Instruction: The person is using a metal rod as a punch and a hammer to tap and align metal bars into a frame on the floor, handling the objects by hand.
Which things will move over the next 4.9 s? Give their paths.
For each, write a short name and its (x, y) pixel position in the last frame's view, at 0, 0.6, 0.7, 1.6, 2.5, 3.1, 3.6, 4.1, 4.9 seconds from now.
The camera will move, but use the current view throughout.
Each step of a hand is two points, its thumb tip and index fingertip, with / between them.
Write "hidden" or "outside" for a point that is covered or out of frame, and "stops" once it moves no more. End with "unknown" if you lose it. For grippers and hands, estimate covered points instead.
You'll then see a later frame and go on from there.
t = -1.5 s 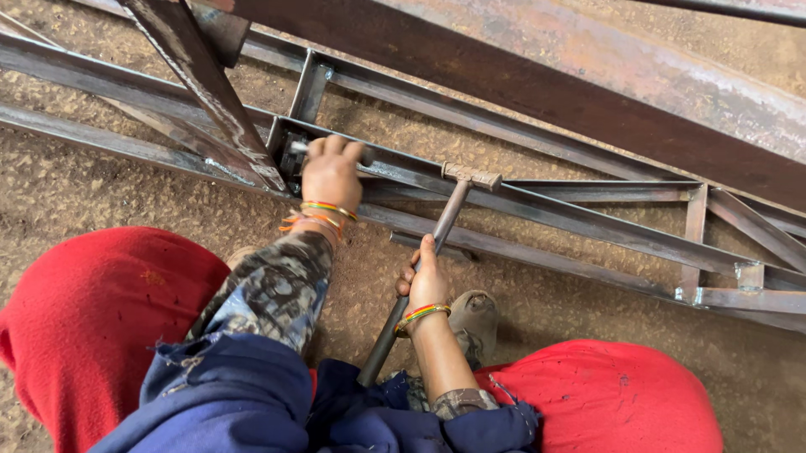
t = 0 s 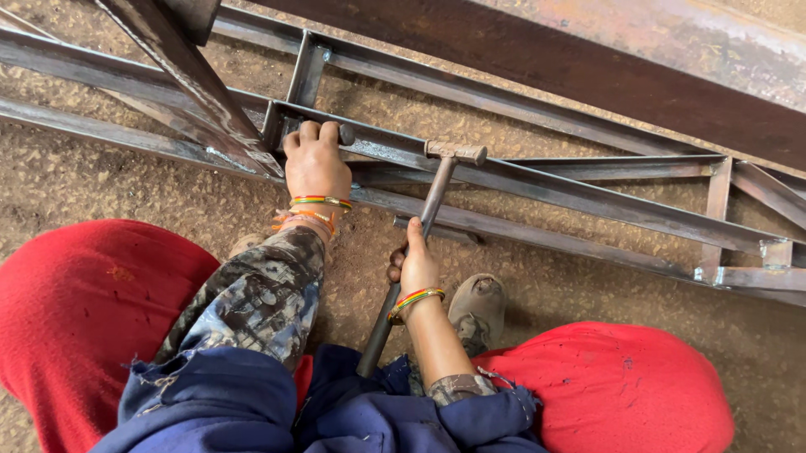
metal hammer with long handle: (419, 237) (416, 237) (417, 233) (430, 306) (395, 252) stops
steel punch rod with fluted tip: (315, 131) (308, 130) (308, 127) (387, 246) (409, 250) (418, 230) (425, 214) (428, 200) (456, 216)
left hand: (329, 152)/(335, 126) (320, 154)/(327, 130) (321, 144)/(323, 127) (406, 270)/(409, 254) (462, 378)/(501, 292) (374, 264)/(446, 222) (346, 134)/(364, 71) (315, 190)/(321, 141) (329, 162)/(330, 131)
right hand: (418, 218)/(411, 244) (414, 216)/(407, 243) (414, 215)/(407, 242) (411, 278)/(423, 269) (420, 227)/(409, 220) (400, 223)/(401, 210) (427, 207)/(430, 203) (450, 194)/(450, 191) (484, 218)/(477, 210)

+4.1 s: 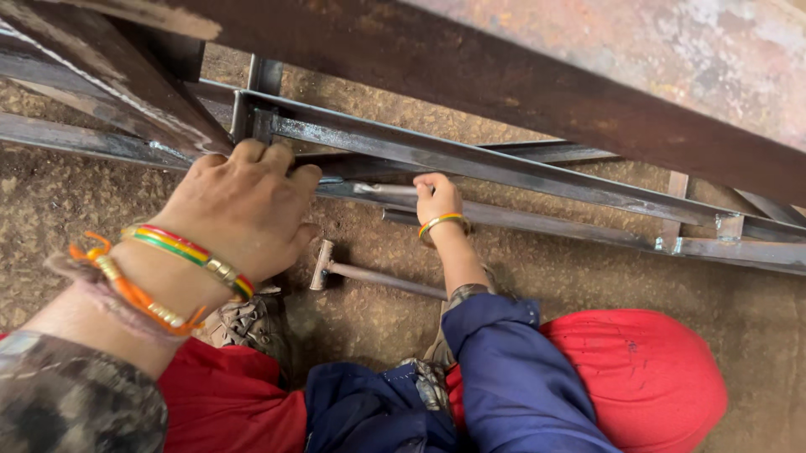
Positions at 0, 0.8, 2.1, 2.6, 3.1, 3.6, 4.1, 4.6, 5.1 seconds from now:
steel punch rod with fluted tip: (397, 190) (423, 201) (383, 198) (491, 178) (473, 172) (459, 167) (436, 152) (455, 173) (470, 178)
left hand: (311, 228)/(308, 167) (326, 197)/(322, 159) (346, 209)/(348, 171) (364, 253)/(371, 205) (379, 296)/(392, 262) (323, 209)/(322, 169) (303, 216)/(289, 178) (345, 242)/(338, 200) (400, 290)/(399, 258)
right hand: (420, 183)/(420, 180) (451, 203)/(443, 195) (392, 204)/(399, 198) (506, 185)/(510, 180) (488, 175)/(491, 169) (474, 170)/(477, 162) (451, 160)/(455, 154) (460, 191)/(477, 183) (474, 193)/(485, 188)

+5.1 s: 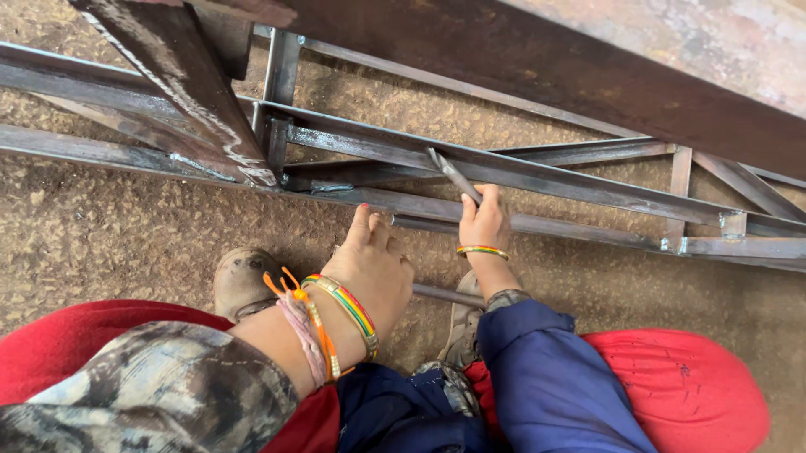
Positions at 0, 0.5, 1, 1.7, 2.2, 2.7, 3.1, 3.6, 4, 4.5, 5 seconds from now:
metal hammer with long handle: (423, 289) (423, 289) (423, 289) (423, 289) (423, 289) (423, 289) (423, 289) (423, 289) (423, 289) (423, 289) (402, 306)
steel punch rod with fluted tip: (458, 180) (448, 177) (409, 147) (372, 144) (393, 144) (367, 144) (349, 140) (375, 143) (367, 133) (352, 141) (367, 143)
left hand: (392, 292)/(391, 259) (404, 300)/(405, 258) (408, 303)/(404, 263) (405, 307)/(407, 264) (408, 311)/(404, 265) (408, 315)/(407, 271) (405, 314)/(405, 272) (410, 306)/(413, 258) (367, 171)/(361, 135) (368, 156)/(372, 148) (387, 160)/(396, 151)
right hand: (462, 195)/(473, 189) (450, 196)/(461, 191) (412, 160)/(425, 156) (391, 161)/(402, 152) (397, 156)/(412, 151) (382, 159)/(395, 153) (363, 154)/(380, 150) (384, 158)/(397, 155) (380, 148)/(395, 140) (416, 207)/(420, 215) (374, 297)/(382, 281)

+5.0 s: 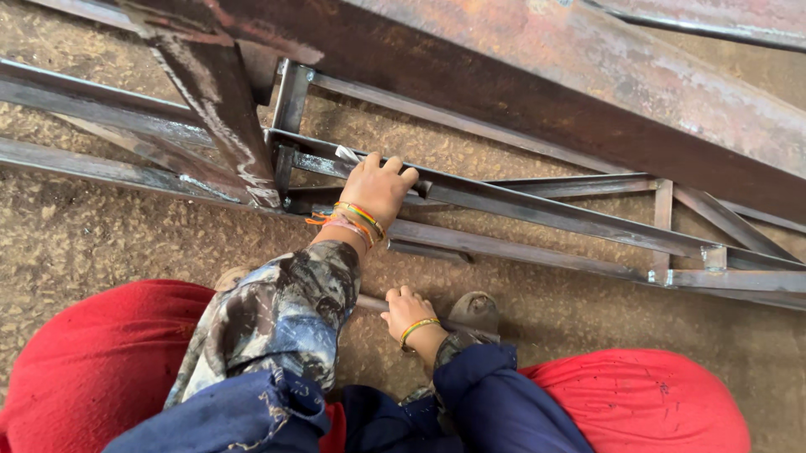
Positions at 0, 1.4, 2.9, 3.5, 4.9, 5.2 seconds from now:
metal hammer with long handle: (409, 315) (466, 274) (411, 280) (457, 272) (457, 290) (458, 291)
steel punch rod with fluted tip: (382, 170) (383, 162) (344, 144) (361, 151) (337, 161) (326, 162)
left hand: (399, 186)/(407, 178) (404, 180)/(416, 170) (376, 161)/(392, 145) (390, 167)/(401, 155) (364, 176)/(375, 165) (345, 183)/(362, 168)
right hand: (383, 318)/(391, 303) (499, 223)/(480, 244) (413, 232)/(406, 256) (476, 222)/(457, 242) (462, 230)/(449, 250) (461, 231)/(448, 250)

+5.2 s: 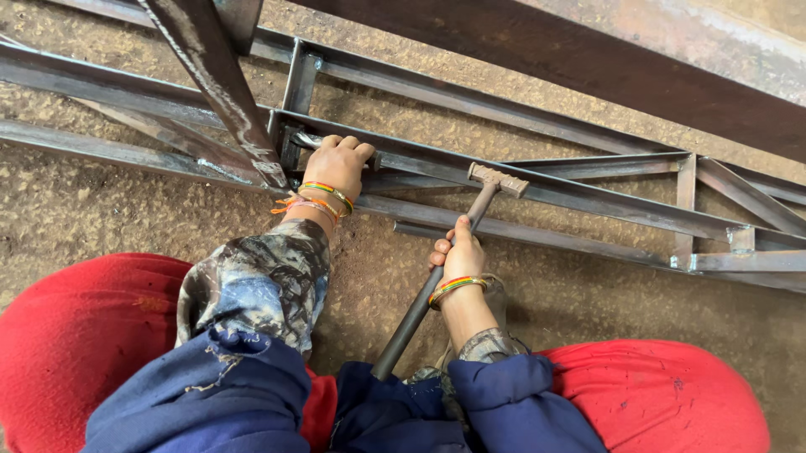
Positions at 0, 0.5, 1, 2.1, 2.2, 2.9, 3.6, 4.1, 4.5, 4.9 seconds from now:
metal hammer with long handle: (447, 258) (443, 277) (449, 286) (434, 280) (433, 280) (452, 282) (440, 272) (458, 272) (454, 273) (440, 268)
steel punch rod with fluted tip: (336, 148) (390, 208) (364, 181) (355, 173) (383, 180) (380, 191) (369, 190) (396, 194) (377, 190) (368, 187)
left hand: (354, 169)/(371, 154) (411, 224)/(418, 215) (382, 189)/(390, 178) (377, 182)/(384, 175) (396, 189)/(406, 182) (404, 192)/(409, 189) (391, 197)/(399, 190) (412, 202)/(421, 194) (396, 196)/(402, 189) (386, 190)/(394, 183)
right hand: (467, 215)/(454, 235) (452, 238)/(445, 254) (448, 253)/(447, 264) (430, 254)/(430, 261) (429, 254)/(429, 261) (453, 251)/(452, 261) (438, 240)/(439, 252) (460, 238)/(462, 250) (458, 240)/(461, 250) (435, 239)/(438, 251)

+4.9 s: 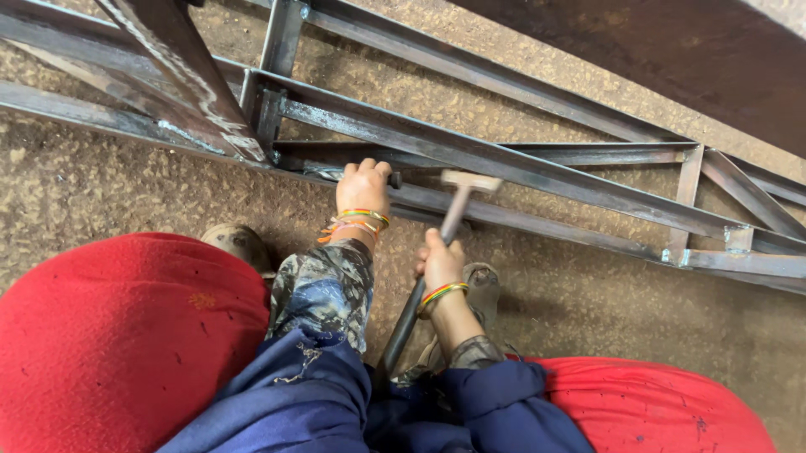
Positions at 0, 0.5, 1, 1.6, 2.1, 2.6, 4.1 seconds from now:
metal hammer with long handle: (433, 262) (436, 264) (438, 266) (392, 262) (392, 265) (403, 256) (403, 261)
left hand: (380, 180)/(388, 174) (379, 182)/(384, 176) (365, 189)/(375, 175) unknown
right hand: (429, 233)/(431, 244) (436, 229)/(439, 240) (441, 227)/(442, 239) (383, 232)/(387, 244) (385, 228)/(389, 240) (399, 224)/(403, 232) (409, 223)/(409, 236)

